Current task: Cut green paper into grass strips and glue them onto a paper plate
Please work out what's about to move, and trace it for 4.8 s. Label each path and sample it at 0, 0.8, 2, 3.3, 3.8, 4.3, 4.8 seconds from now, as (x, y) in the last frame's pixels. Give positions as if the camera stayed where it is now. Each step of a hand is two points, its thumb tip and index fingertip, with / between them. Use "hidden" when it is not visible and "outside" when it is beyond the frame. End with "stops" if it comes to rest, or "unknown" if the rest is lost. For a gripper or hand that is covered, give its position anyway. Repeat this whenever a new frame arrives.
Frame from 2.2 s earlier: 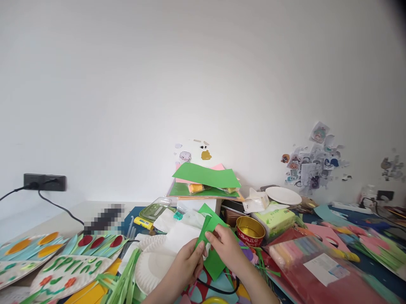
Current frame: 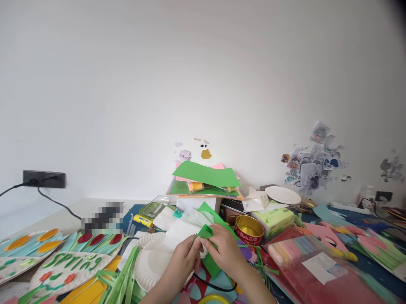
green paper strips: (204, 233) (194, 236) (178, 252) (168, 249) (201, 247) (158, 278) (207, 247)
left hand: (203, 234)/(202, 251) (196, 232)/(204, 240) (164, 215)/(167, 233) (176, 221)/(173, 242) (197, 256)/(204, 261) (196, 252)/(203, 255) (207, 246)/(204, 262)
right hand: (203, 237)/(207, 254) (187, 251)/(186, 263) (182, 266)/(179, 249) (184, 268)/(188, 252) (196, 245)/(193, 247) (201, 241)/(202, 250) (206, 233)/(210, 242)

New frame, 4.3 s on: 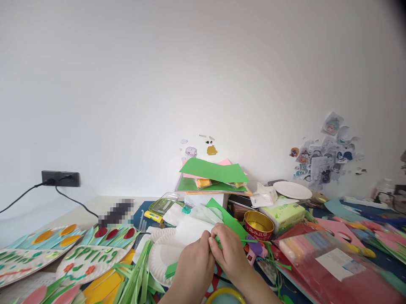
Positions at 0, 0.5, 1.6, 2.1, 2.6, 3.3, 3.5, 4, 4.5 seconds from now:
green paper strips: (171, 270) (218, 241) (218, 237) (218, 237) (218, 245) (212, 248) (213, 238) (212, 250) (213, 244)
left hand: (207, 247)/(214, 250) (217, 241)/(214, 256) (223, 236)/(221, 254) (223, 237)/(222, 252) unknown
right hand: (212, 236)/(213, 245) (216, 228)/(220, 236) (221, 223)/(213, 222) (222, 221)/(217, 230) (219, 238)/(216, 243) (217, 236)/(214, 240) (219, 240)/(211, 227) (216, 248)/(214, 243) (217, 242)/(216, 247)

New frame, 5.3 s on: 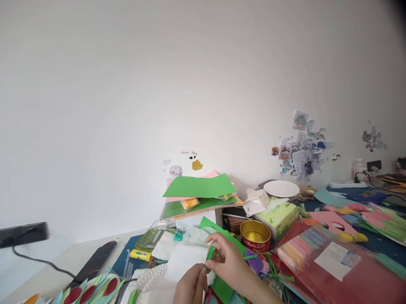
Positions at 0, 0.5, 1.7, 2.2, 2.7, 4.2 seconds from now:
green paper strips: (210, 255) (213, 258) (217, 262) (221, 258) (219, 259) (215, 265)
left hand: (208, 262)/(203, 286) (213, 265)/(210, 286) (212, 285)/(214, 294) (213, 281)/(210, 296) unknown
right hand: (209, 263)/(206, 245) (213, 257)/(210, 244) (220, 248)/(214, 235) (224, 242)/(218, 229) (226, 238)/(220, 226) (218, 252)/(210, 236)

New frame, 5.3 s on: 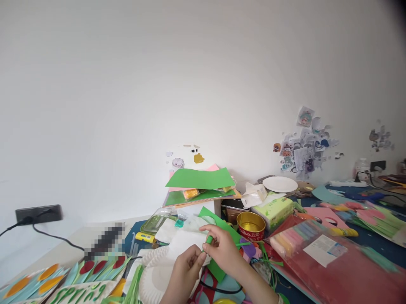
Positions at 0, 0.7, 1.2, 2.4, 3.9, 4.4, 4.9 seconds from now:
green paper strips: (208, 242) (206, 249) (210, 245) (231, 219) (151, 230) (177, 235) (183, 236)
red and yellow scissors: (226, 302) (226, 302) (226, 302) hidden hidden (200, 238) (209, 239)
left hand: (206, 250)/(199, 265) (207, 252)/(198, 273) (208, 253)/(196, 274) (197, 251)/(183, 267) (165, 231)/(161, 250) (191, 239)/(185, 256) (199, 247)/(195, 268)
right hand: (205, 246)/(198, 232) (203, 237)/(215, 251) (212, 228)/(224, 241) (244, 204)/(246, 217) unknown

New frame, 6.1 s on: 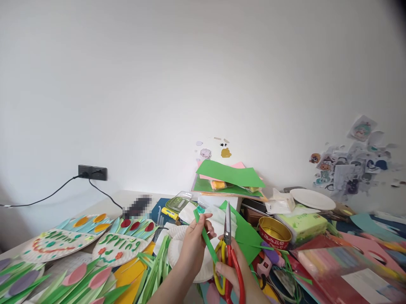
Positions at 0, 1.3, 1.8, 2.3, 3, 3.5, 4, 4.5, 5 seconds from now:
green paper strips: (206, 237) (219, 224) (216, 217) (191, 209) (194, 211) (197, 207) stops
red and yellow scissors: (228, 246) (237, 238) (238, 235) (225, 248) (225, 249) (225, 250) (225, 253) stops
left hand: (205, 213)/(211, 216) (221, 224)/(217, 227) (226, 234)/(220, 248) (208, 217)/(205, 237) (213, 222)/(209, 240) (214, 220)/(208, 236) (210, 219)/(207, 236) (214, 219)/(207, 233) (208, 217)/(203, 233)
right hand: (215, 264)/(217, 242) (221, 248)/(230, 230) (227, 244)/(230, 225) (224, 260)/(218, 243) (229, 266)/(216, 243) (222, 259)/(218, 249) (216, 263)/(219, 254) (218, 261)/(219, 253) (213, 264)/(219, 260)

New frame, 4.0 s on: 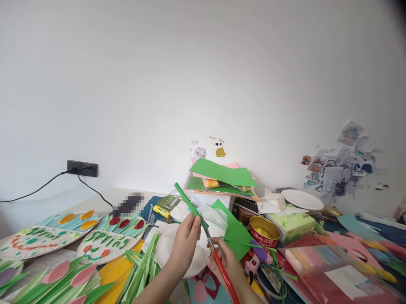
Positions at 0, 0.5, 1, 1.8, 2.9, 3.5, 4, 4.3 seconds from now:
green paper strips: (189, 204) (193, 204) (191, 205) (194, 208) (199, 212) (201, 215) (199, 215) (201, 219)

